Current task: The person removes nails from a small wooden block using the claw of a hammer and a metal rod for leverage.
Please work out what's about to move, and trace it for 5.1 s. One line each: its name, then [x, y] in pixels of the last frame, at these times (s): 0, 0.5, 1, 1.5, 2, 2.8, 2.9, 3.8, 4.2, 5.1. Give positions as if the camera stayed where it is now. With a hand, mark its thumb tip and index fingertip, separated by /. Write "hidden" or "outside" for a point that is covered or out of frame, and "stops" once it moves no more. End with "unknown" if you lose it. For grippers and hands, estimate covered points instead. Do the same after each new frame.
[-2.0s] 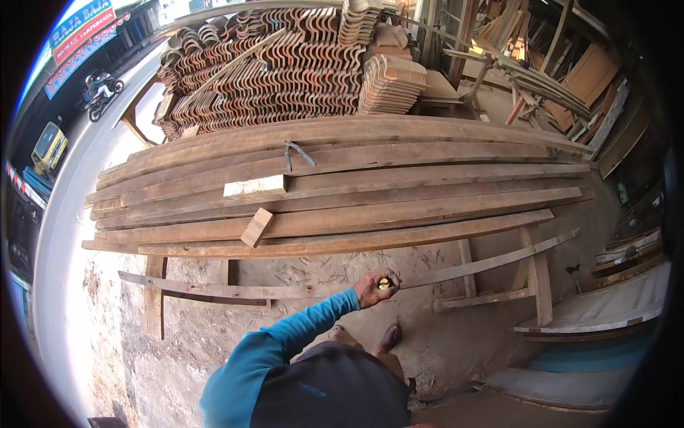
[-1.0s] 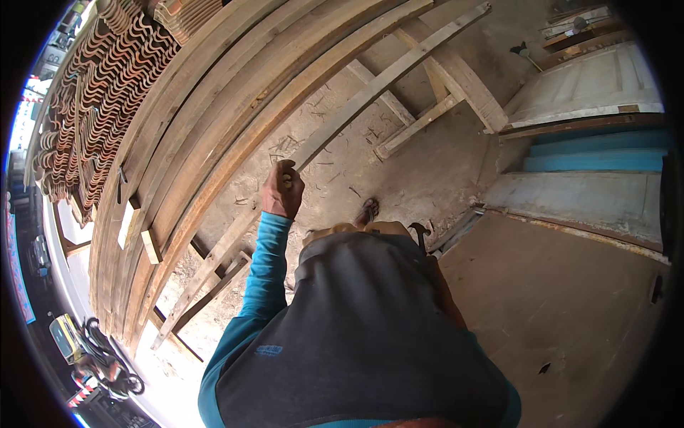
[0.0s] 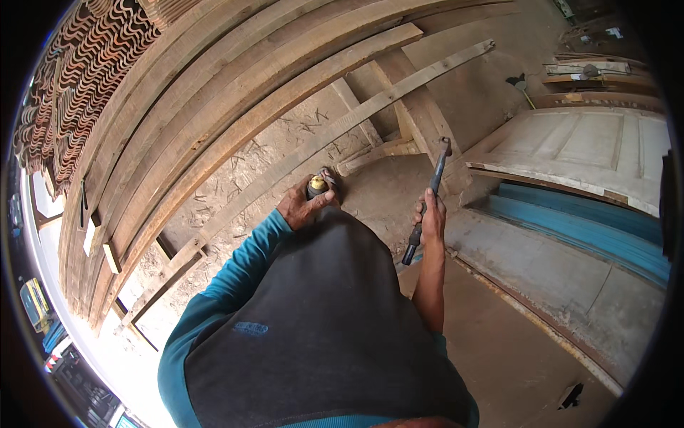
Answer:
claw hammer with dark handle: [432, 193] [441, 186] [451, 173] [464, 115] [431, 97] [602, 53] [582, 78] [464, 94] [457, 149] [444, 149]
chisel with yellow-capped handle: [316, 187] [360, 76] [363, 77] [373, 83] [384, 84] [386, 84] [385, 84] [389, 90] [387, 87] [367, 69]
left hand: [335, 195]/[326, 189] [380, 79]/[367, 71] [386, 84]/[370, 74] [392, 92]/[377, 81] [398, 92]/[383, 75] [402, 92]/[386, 79] [400, 91]/[386, 80] [403, 99]/[387, 79] [406, 88]/[399, 84] [377, 66]/[379, 66]
right hand: [431, 189]/[423, 201] [440, 187]/[435, 201] [455, 181]/[454, 196] [469, 132]/[469, 140] [444, 113]/[457, 115] unknown

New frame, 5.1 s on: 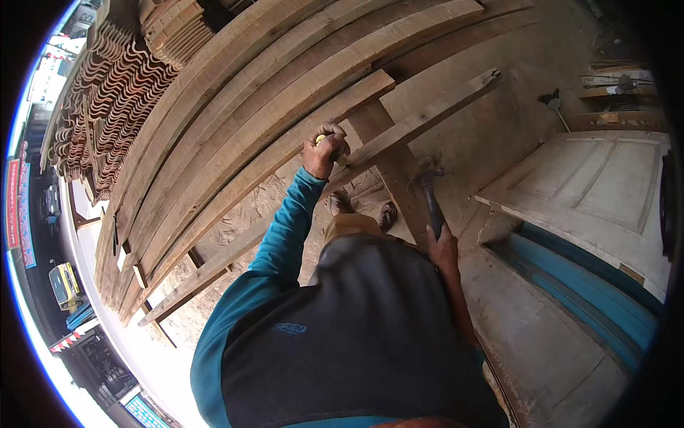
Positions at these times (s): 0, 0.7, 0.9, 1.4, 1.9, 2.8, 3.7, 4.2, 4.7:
claw hammer with dark handle: [434, 209] [435, 214] [438, 211] [433, 214] [432, 212] [434, 212] [433, 214] [435, 213] [433, 237]
chisel with yellow-capped handle: [325, 142] [338, 159] [362, 145] [322, 162] [331, 165] [317, 179] [341, 218] [352, 218] [361, 214]
long thin gray wooden slat: [267, 227] [265, 233] [267, 231] [259, 233] [260, 236] [253, 241] [266, 228] stops
left hand: [335, 138]/[340, 136] [354, 161]/[361, 157] [373, 152]/[377, 149] [336, 160]/[344, 157] [319, 159]/[325, 150] [337, 180]/[333, 168] [353, 216]/[356, 202] [354, 220]/[363, 206] [363, 209]/[368, 198]
right hand: [430, 229]/[439, 230] [430, 226]/[440, 227] [431, 226]/[440, 228] [426, 227]/[437, 229] [426, 228]/[436, 227] [429, 226]/[439, 221] [427, 226]/[439, 230] [429, 225]/[440, 231] [423, 240]/[427, 246]

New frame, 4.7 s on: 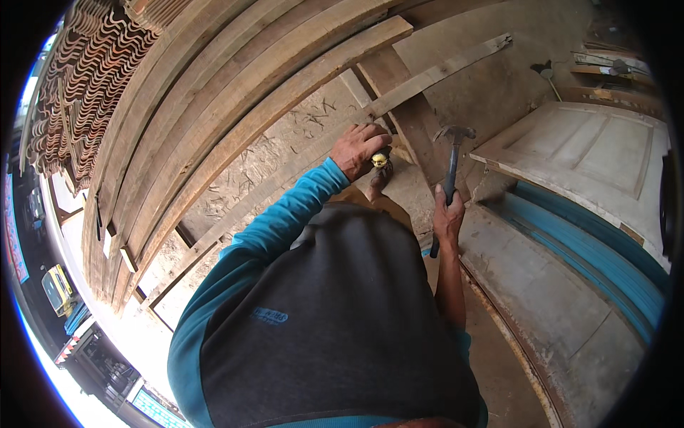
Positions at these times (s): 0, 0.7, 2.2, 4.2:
claw hammer with dark handle: [449, 184] [398, 193] [389, 185] [442, 202]
chisel with yellow-capped handle: [379, 158] [386, 137] [391, 111] [403, 106]
left hand: [381, 154]/[388, 141] [385, 142]/[394, 127] [392, 125]/[394, 109] [404, 111]/[404, 99]
right hand: [440, 187]/[443, 194] [382, 208]/[392, 214] [382, 198]/[391, 207] [431, 208]/[440, 204]

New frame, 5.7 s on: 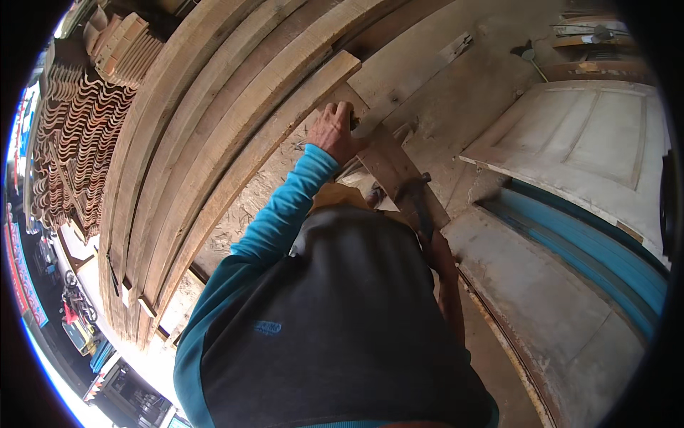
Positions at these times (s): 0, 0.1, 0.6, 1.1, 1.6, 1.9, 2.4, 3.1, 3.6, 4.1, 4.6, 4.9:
claw hammer with dark handle: [424, 219] [425, 221] [424, 221] [425, 219] [425, 218] [427, 217] [438, 210] [430, 161] [440, 174] [430, 178] [423, 189] [560, 289]
chisel with yellow-capped handle: [353, 121] [359, 124] [347, 152] [326, 121] [349, 112] [347, 111] [362, 122] [372, 128] [384, 131] stops
long thin gray wooden slat: [280, 223] [286, 215] [276, 220] [283, 223] [277, 223] [271, 237] stops
left hand: [364, 138]/[347, 114] [367, 142]/[351, 115] [352, 161]/[340, 143] [347, 119]/[338, 115] [368, 106]/[359, 105] [362, 102]/[362, 109] [385, 134]/[377, 128] [391, 139]/[384, 132] [393, 140]/[391, 120] [400, 151]/[396, 140] [398, 150]/[393, 135] [395, 146]/[392, 136]
right hand: [420, 232]/[427, 229] [421, 233]/[430, 228] [421, 233]/[432, 230] [420, 232]/[429, 231] [421, 231]/[431, 230] [422, 232]/[432, 232] [432, 225]/[439, 227] [429, 185]/[444, 186] [434, 190]/[449, 188] [425, 181]/[439, 182] [423, 210]/[439, 205] [590, 294]/[551, 273]

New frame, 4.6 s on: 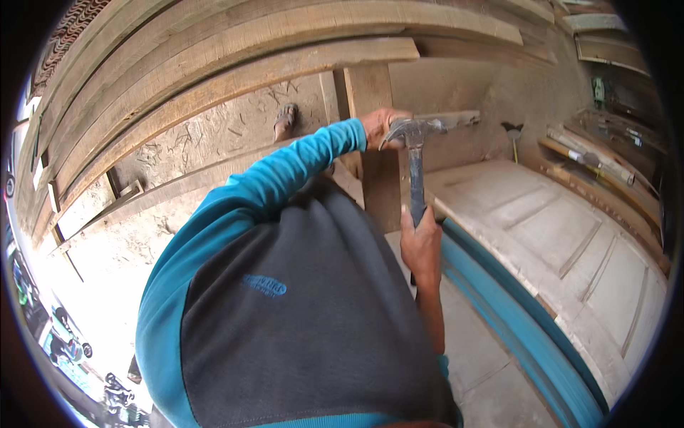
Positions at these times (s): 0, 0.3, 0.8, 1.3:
claw hammer with dark handle: [417, 193] [542, 307] [509, 249] [527, 242]
right hand: [411, 211]/[421, 213] [563, 313]/[535, 294] [480, 243]/[469, 243] [499, 234]/[482, 241]

